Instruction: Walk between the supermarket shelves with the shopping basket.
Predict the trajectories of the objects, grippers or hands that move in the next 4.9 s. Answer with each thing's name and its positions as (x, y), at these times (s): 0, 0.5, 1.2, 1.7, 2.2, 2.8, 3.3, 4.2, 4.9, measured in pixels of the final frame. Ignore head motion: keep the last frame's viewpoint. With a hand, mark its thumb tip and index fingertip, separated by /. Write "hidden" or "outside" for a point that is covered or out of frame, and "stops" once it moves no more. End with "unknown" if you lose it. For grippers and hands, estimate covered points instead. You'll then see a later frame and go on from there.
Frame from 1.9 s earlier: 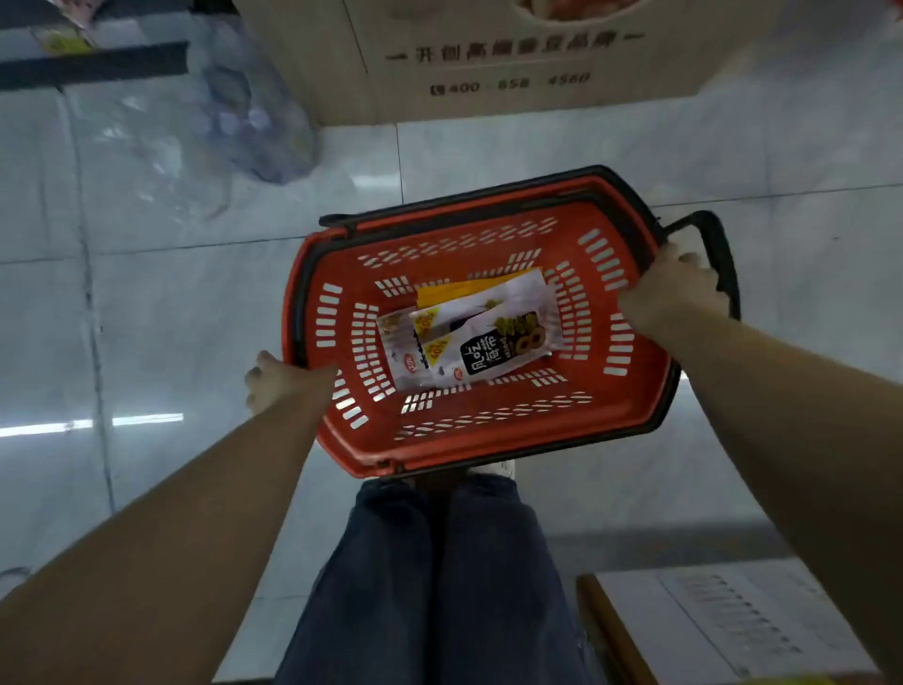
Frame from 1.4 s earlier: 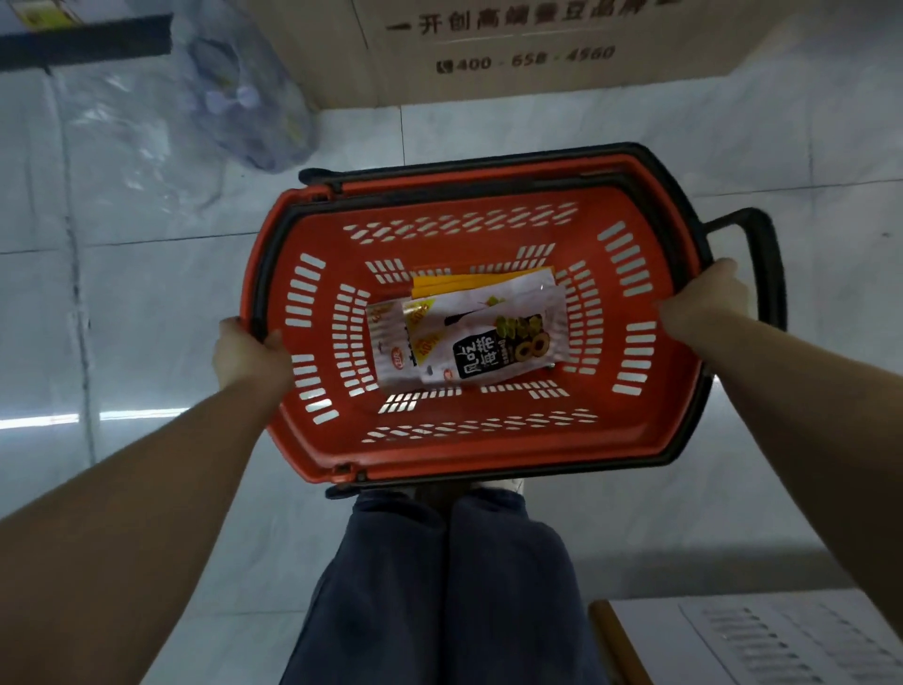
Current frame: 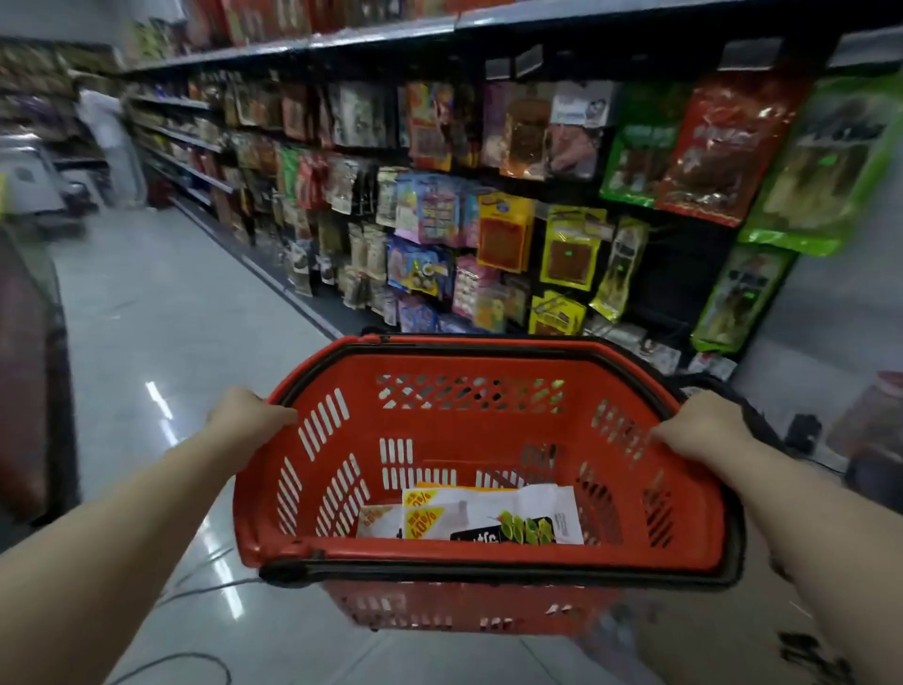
red shopping basket: (480, 473) (273, 340) (196, 231) (162, 177) (150, 158) (113, 144) (112, 139) (128, 135) (157, 144)
left hand: (299, 418)/(282, 429) (109, 322)/(87, 331) (77, 222)/(68, 222) (79, 176)/(73, 172) (84, 160)/(76, 157) (54, 131)/(51, 132) (55, 124)/(51, 124) (108, 126)/(103, 126) (158, 137)/(156, 139)
right hand: (641, 436)/(674, 434) (384, 294)/(403, 289) (265, 207)/(279, 198) (233, 166)/(240, 159) (204, 148)/(210, 142) (162, 138)/(168, 133) (149, 131)/(157, 128) (166, 136)/(172, 137) (179, 146)/(183, 149)

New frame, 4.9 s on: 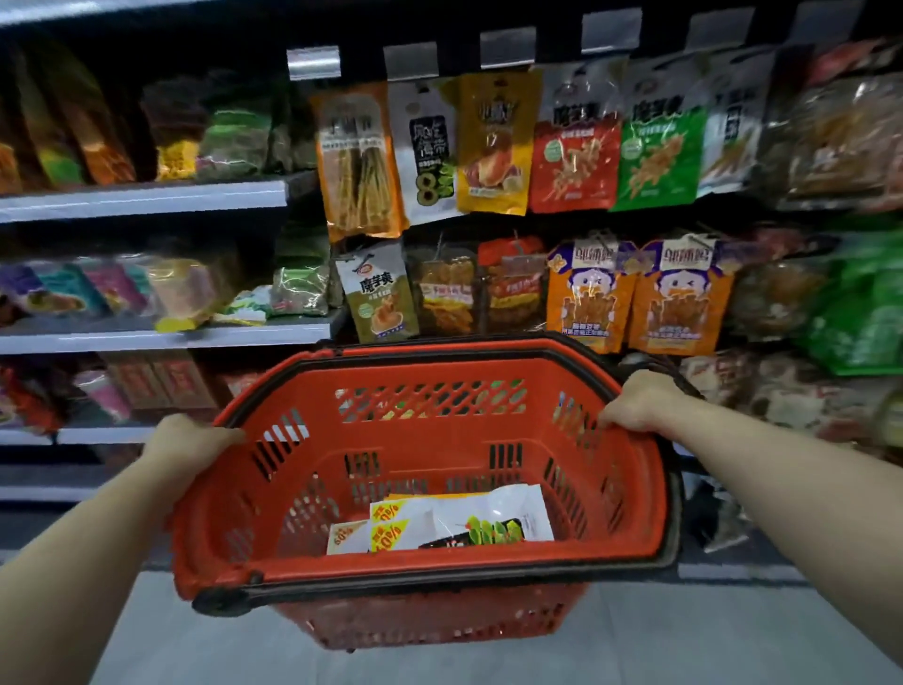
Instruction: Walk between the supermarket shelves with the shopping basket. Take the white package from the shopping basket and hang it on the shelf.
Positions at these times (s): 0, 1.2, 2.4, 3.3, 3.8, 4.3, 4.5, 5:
red shopping basket: (426, 483) (492, 602) (491, 620) (491, 620) (491, 620) hidden hidden hidden
white seaweed snack package: (463, 525) (463, 525) (489, 629) (484, 607) (486, 558) (484, 331) (482, 226) (414, 199)
left hand: (251, 436)/(225, 449) (403, 568)/(391, 574) (458, 655)/(456, 641) (490, 602)/(486, 582) (487, 530)/(487, 521) (482, 337)/(484, 330) (474, 255)/(474, 246) (414, 200)/(371, 161)
right hand: (592, 420)/(619, 419) (574, 580)/(594, 585) (524, 623)/(512, 608) (515, 603)/(514, 598) (517, 533)/(515, 527) (529, 337)/(525, 332) (526, 257)/(522, 251) (460, 206)/(467, 187)

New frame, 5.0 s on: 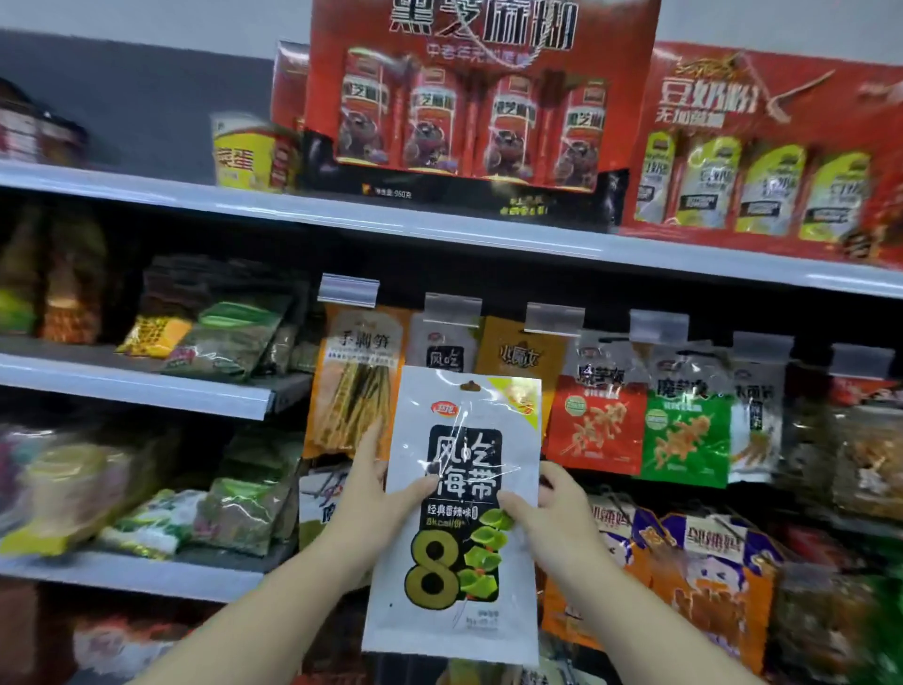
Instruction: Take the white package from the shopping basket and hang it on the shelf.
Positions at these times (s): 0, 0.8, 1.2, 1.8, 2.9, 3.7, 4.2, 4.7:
white seaweed snack package: (459, 514) (439, 422) (444, 415) (444, 410) (450, 401) (441, 413) stops
left hand: (439, 474)/(392, 410) (414, 389)/(391, 338) (420, 388)/(404, 347) (421, 379)/(404, 333) (429, 376)/(411, 343) (416, 521)/(400, 509) outside outside
right hand: (498, 491)/(510, 469) (465, 406)/(490, 362) (472, 402)/(495, 360) (466, 391)/(492, 344) (471, 383)/(485, 353) (491, 526)/(505, 512) outside outside

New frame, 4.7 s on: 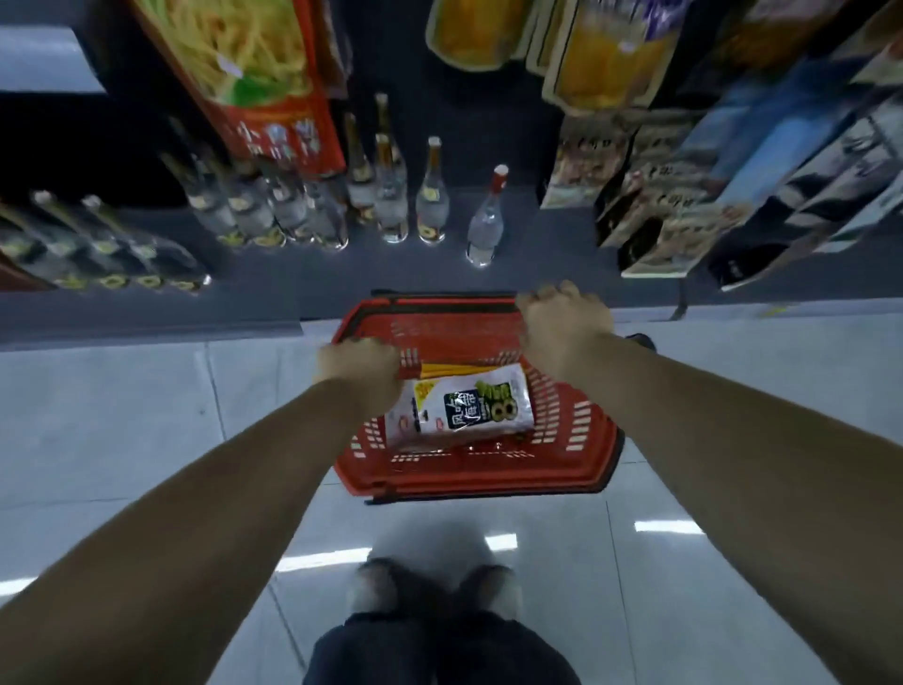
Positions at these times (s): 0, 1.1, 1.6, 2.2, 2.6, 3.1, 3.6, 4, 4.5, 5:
white seaweed snack package: (474, 405) (469, 410) (457, 364) (477, 309) hidden hidden hidden hidden hidden hidden
left hand: (390, 371)/(385, 365) (403, 409)/(397, 399) (446, 364)/(447, 357) (442, 302)/(450, 303) outside unknown
right hand: (528, 330)/(526, 297) (472, 408)/(469, 392) (461, 365)/(465, 349) (495, 302)/(502, 300) outside unknown

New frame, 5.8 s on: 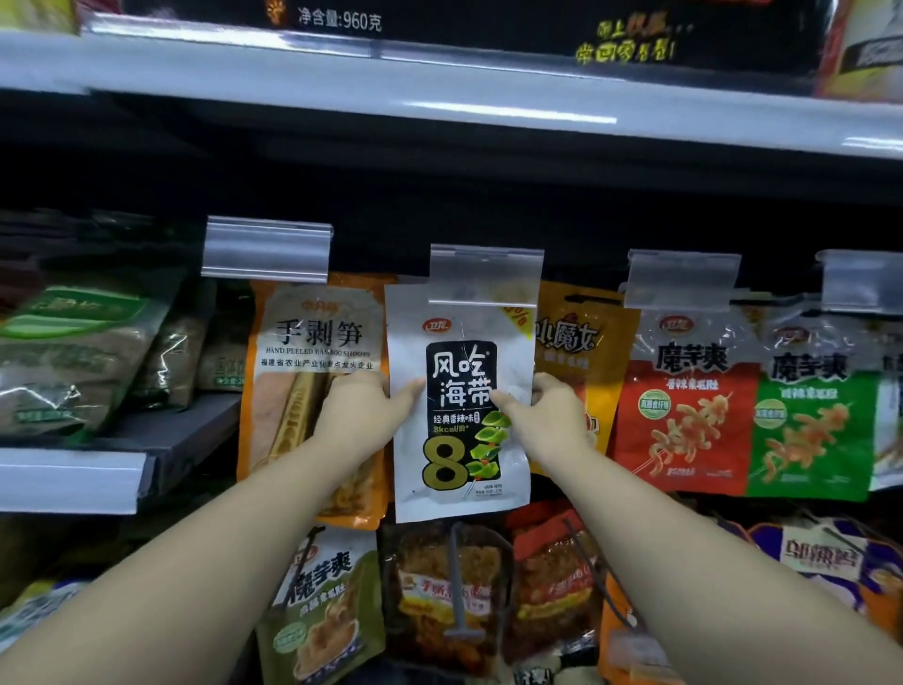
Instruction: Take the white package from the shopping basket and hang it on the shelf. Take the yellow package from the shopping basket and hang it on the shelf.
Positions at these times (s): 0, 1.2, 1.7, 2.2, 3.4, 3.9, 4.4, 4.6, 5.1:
left hand: (420, 372)/(388, 409) outside unknown
right hand: (493, 386)/(516, 384) outside outside outside outside outside outside outside outside

